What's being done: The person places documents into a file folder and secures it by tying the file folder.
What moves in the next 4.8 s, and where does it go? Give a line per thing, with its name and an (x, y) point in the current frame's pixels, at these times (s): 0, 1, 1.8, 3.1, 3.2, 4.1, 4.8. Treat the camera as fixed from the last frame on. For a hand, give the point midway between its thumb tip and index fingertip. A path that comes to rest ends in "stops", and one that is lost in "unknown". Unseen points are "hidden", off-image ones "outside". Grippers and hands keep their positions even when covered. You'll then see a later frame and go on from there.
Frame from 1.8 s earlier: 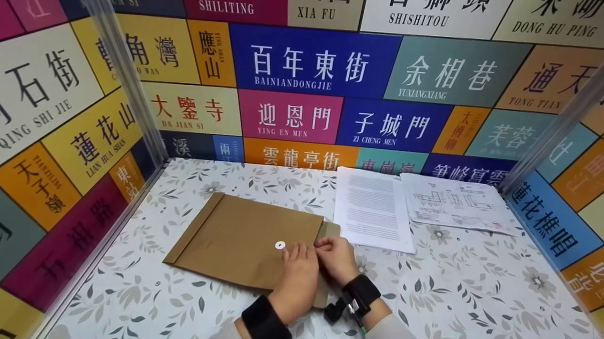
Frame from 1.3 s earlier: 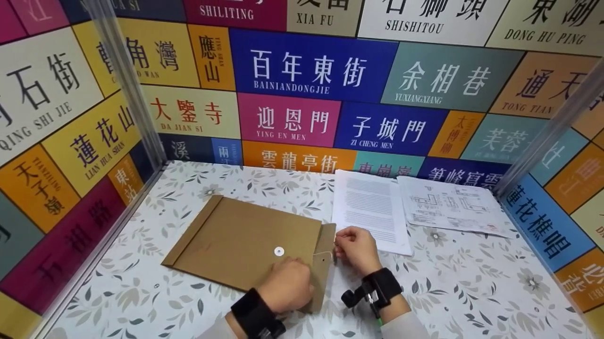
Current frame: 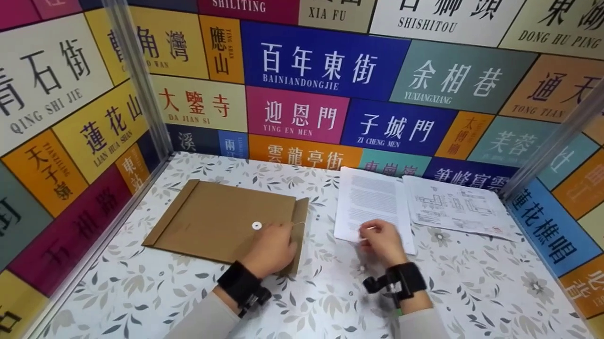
printed text document: (374, 207) (374, 207) (362, 208) (395, 166) (392, 166) (340, 243) (338, 217)
left hand: (300, 233) (356, 217) (346, 214) (355, 185) (335, 178) (303, 196) (300, 186)
right hand: (367, 226) (417, 226) (401, 232) (424, 208) (425, 208) (396, 223) (397, 207)

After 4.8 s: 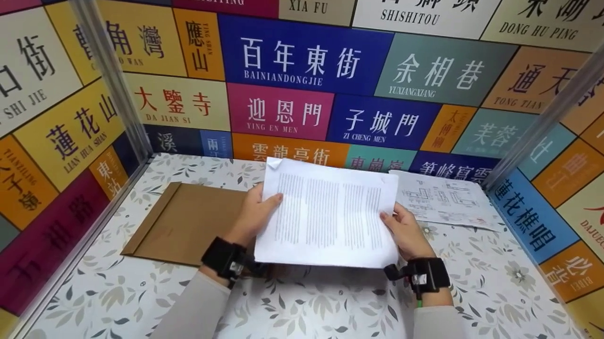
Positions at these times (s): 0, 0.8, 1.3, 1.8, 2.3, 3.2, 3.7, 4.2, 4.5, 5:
brown string-tie file folder: (209, 226) (209, 226) (209, 226) (210, 227) (206, 224) (209, 222) (211, 222) (219, 228) (220, 231) (226, 237)
printed text document: (327, 215) (335, 231) (347, 221) (345, 227) (341, 230) (326, 227) (316, 220) (303, 234) (304, 242) (306, 247)
left hand: (287, 185) (273, 192) (271, 225) (266, 243) (259, 230) (268, 227) (269, 227) (280, 234) (282, 234) (291, 244)
right hand: (384, 203) (388, 212) (401, 211) (398, 212) (395, 216) (378, 211) (370, 209) (327, 220) (323, 229) (323, 232)

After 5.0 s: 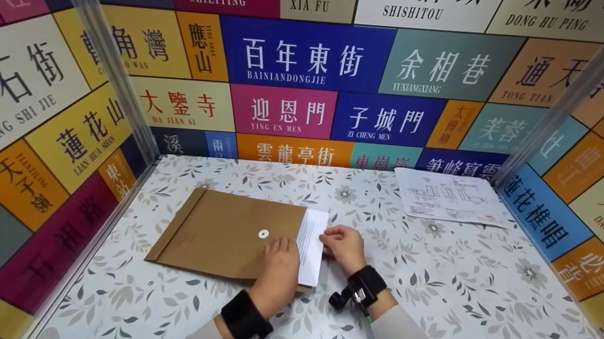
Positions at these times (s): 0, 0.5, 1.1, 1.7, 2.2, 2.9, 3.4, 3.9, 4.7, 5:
brown string-tie file folder: (232, 236) (242, 244) stops
technical drawing document: (448, 197) (448, 197) (448, 197) (448, 197) (448, 197) (448, 197) (450, 196) (449, 209) (389, 193) (353, 202)
left hand: (296, 243) (307, 256) (312, 268) (317, 282) (362, 245) (425, 222) (422, 232) (433, 245) (329, 192) (319, 184)
right hand: (328, 231) (320, 238) (318, 239) (326, 236) (401, 215) (480, 215) (468, 208) (483, 224) (425, 181) (394, 187)

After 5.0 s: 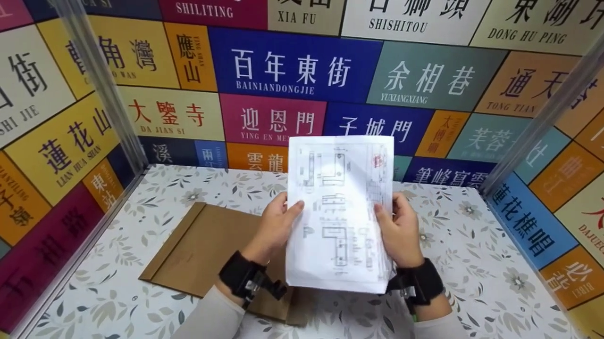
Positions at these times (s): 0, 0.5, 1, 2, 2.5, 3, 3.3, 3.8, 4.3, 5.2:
brown string-tie file folder: (232, 259) (232, 259) (232, 259) (232, 259) (232, 259) (229, 258) (223, 250) (216, 237) (225, 233) (221, 231)
technical drawing document: (340, 213) (335, 237) (334, 258) (343, 208) (352, 209) (365, 205) (364, 211) (356, 234) (343, 227) (344, 236)
left hand: (307, 194) (313, 204) (324, 221) (290, 194) (281, 233) (288, 268) (278, 257) (274, 235) (286, 232) (283, 228)
right hand: (381, 197) (414, 190) (381, 208) (408, 189) (410, 193) (425, 193) (424, 194) (409, 206) (395, 212) (395, 214)

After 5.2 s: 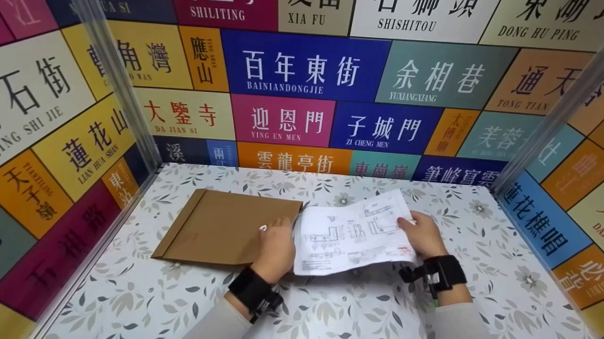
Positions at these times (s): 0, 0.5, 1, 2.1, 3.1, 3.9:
brown string-tie file folder: (233, 227) (233, 227) (234, 227) (234, 228) (252, 239) (263, 248)
technical drawing document: (353, 233) (354, 231) (338, 231) (332, 226) (332, 247) (335, 246)
left hand: (293, 225) (292, 222) (292, 223) (295, 228) (316, 250) (328, 260)
right hand: (403, 212) (404, 210) (390, 213) (381, 215) (355, 237) (340, 243)

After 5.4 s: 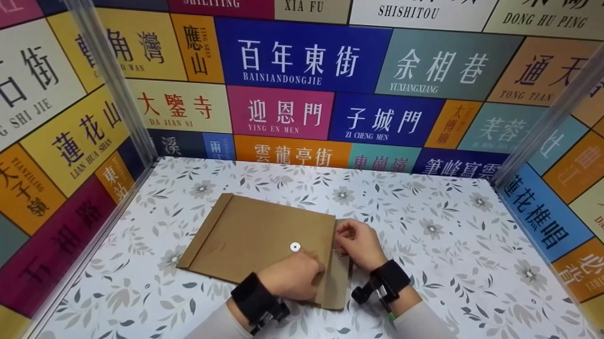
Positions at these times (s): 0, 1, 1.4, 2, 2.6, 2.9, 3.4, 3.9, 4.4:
brown string-tie file folder: (264, 245) (268, 248) (268, 249) (271, 248) (272, 249) (271, 248) (271, 248) (272, 246) (290, 255)
left hand: (323, 279) (326, 285) (326, 284) (331, 283) (332, 281) (333, 280) (329, 282) (297, 239) (304, 244)
right hand: (342, 232) (351, 246) (347, 244) (358, 239) (373, 235) (395, 232) (394, 227) (304, 272) (335, 259)

